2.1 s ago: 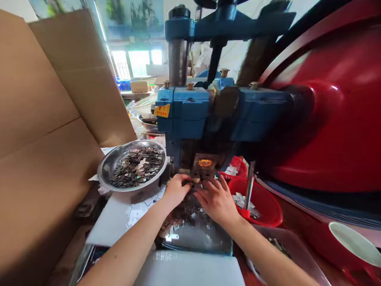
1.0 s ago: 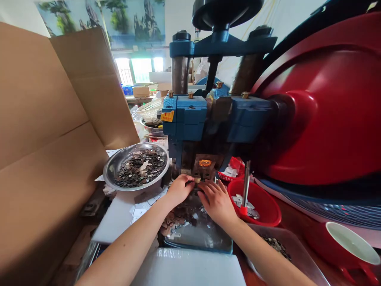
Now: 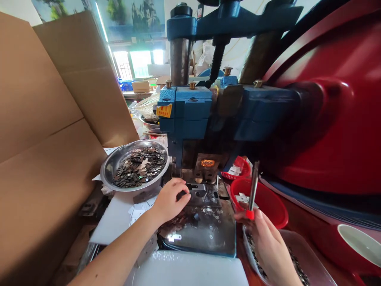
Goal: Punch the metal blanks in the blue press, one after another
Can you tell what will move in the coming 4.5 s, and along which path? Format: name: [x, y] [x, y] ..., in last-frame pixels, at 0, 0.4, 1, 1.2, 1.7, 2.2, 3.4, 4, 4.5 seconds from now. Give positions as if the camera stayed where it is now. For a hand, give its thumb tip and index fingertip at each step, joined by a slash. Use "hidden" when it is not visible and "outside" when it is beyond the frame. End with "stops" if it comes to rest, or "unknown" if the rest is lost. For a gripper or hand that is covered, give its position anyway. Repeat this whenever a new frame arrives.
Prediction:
pale rectangular metal blank: hidden hidden hidden hidden hidden [154, 236] [168, 226] [187, 223] [191, 230]
left hand: [187, 195]/[188, 193] [186, 198]/[190, 191] [164, 215]/[167, 212] [151, 238]/[157, 218] [155, 228]/[157, 227] [154, 237]/[154, 231] [166, 225]/[171, 222] [182, 229]/[187, 212] [193, 231]/[192, 232]
right hand: [252, 211]/[239, 208] [263, 219]/[245, 214] [228, 197]/[221, 193] [200, 185]/[202, 184] [216, 212]/[211, 211] [201, 211]/[198, 212] [203, 201]/[197, 194] [196, 225]/[192, 209] [200, 238]/[194, 236]

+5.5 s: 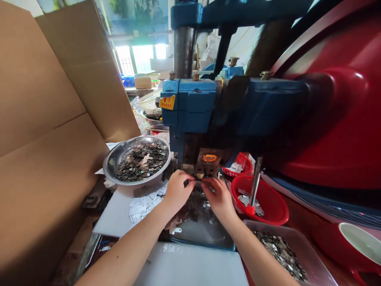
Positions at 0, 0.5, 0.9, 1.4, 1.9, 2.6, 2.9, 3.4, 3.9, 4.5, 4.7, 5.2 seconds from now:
left hand: [193, 181]/[194, 180] [194, 180]/[198, 176] [191, 202]/[194, 202] [194, 224]/[194, 219] [190, 209]/[196, 209] [185, 207]/[193, 204] [185, 195]/[186, 193] [186, 183]/[187, 182] [193, 179]/[193, 178] [192, 180]/[193, 177] [194, 179]/[195, 177] [196, 179]/[198, 178]
right hand: [203, 184]/[202, 182] [201, 180]/[199, 177] [215, 195]/[214, 197] [221, 226]/[216, 225] [212, 235]/[211, 238] [208, 242]/[206, 249] [206, 183]/[203, 184] [208, 187]/[196, 181] [211, 188]/[198, 179] [209, 189]/[197, 182] stops

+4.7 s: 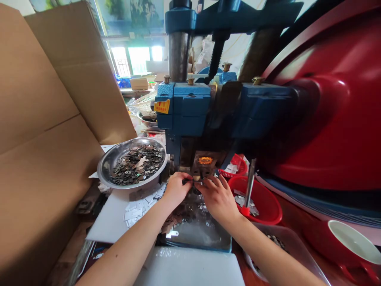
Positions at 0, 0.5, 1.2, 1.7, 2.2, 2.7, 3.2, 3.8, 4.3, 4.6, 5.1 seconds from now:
pale rectangular metal blank: hidden hidden hidden hidden hidden hidden [158, 233] [168, 216] [178, 210] stops
left hand: [190, 181]/[192, 179] [192, 181]/[195, 180] [193, 177]/[195, 177] [185, 199]/[188, 191] [182, 197]/[185, 190] [149, 227]/[154, 225] [154, 234]/[155, 233] [168, 210]/[170, 206] [179, 215]/[179, 202] stops
right hand: [205, 190]/[194, 183] [203, 190]/[194, 184] [207, 187]/[198, 183] [254, 212]/[238, 211] [247, 210]/[232, 210] [247, 209]/[232, 201] [207, 187]/[206, 186] [227, 206]/[224, 203] [203, 209]/[199, 211] [202, 208]/[199, 211] [205, 196]/[202, 198]

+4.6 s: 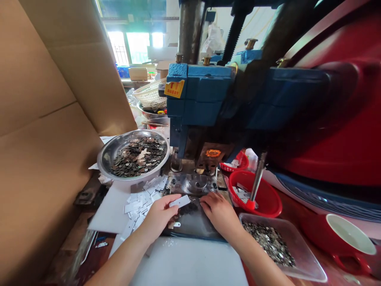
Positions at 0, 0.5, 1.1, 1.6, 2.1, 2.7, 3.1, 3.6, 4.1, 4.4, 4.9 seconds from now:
pale rectangular metal blank: [180, 203] [179, 203] [181, 203] [186, 200] [198, 174] [197, 177] stops
left hand: [180, 207]/[179, 196] [179, 208]/[180, 196] [178, 207]/[178, 195] [185, 199]/[187, 195] [193, 175]/[196, 170] [190, 205]/[190, 199] [184, 204]/[187, 204] [179, 196]/[187, 189] [181, 199]/[187, 198] [181, 199]/[188, 198] [179, 198]/[188, 192]
right hand: [204, 200]/[200, 204] [207, 189]/[204, 191] [199, 185]/[196, 177] [196, 199]/[192, 193] [201, 174]/[200, 173] [215, 193]/[212, 193] [206, 217]/[201, 216] [202, 222]/[200, 225] [203, 221]/[202, 227] [210, 206]/[206, 206] [209, 195]/[207, 196]

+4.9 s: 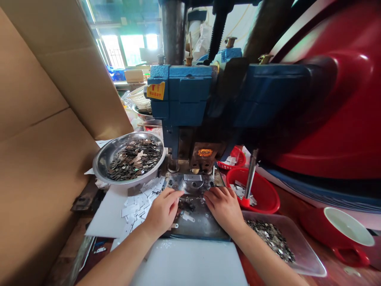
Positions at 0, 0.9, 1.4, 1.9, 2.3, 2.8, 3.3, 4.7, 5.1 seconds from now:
left hand: [176, 199]/[184, 192] [178, 180]/[181, 177] [188, 174]/[190, 173] [187, 174]/[189, 173] [187, 173]/[188, 171] [182, 186]/[185, 182] [152, 193]/[155, 194] [175, 202]/[178, 196] [182, 206]/[184, 190]
right hand: [207, 195]/[205, 196] [201, 182]/[193, 177] [208, 183]/[196, 175] [205, 183]/[193, 176] [206, 182]/[197, 175] [246, 201]/[232, 195] [254, 197]/[231, 186] [199, 186]/[195, 185] [195, 183]/[192, 176]

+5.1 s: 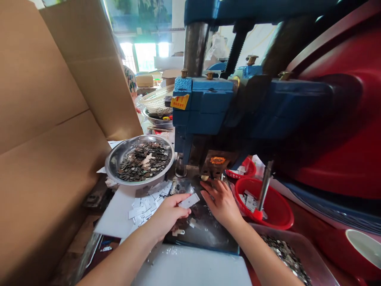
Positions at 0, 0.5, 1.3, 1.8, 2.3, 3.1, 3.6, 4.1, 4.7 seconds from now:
pale rectangular metal blank: [189, 202] [203, 202] [203, 181] [203, 181] [201, 183] stops
left hand: [190, 212]/[192, 196] [195, 207]/[208, 205] [199, 181]/[201, 174] [201, 181]/[207, 174] [175, 208]/[175, 205] [185, 209]/[189, 209] [183, 207]/[188, 208] [182, 206]/[187, 207] [198, 179]/[198, 180]
right hand: [204, 190]/[200, 182] [208, 200]/[201, 201] [208, 181]/[205, 178] [208, 181]/[204, 178] [224, 199]/[219, 199] [224, 205]/[219, 202] [221, 200]/[216, 201] [209, 187]/[201, 183] [216, 190]/[203, 182]

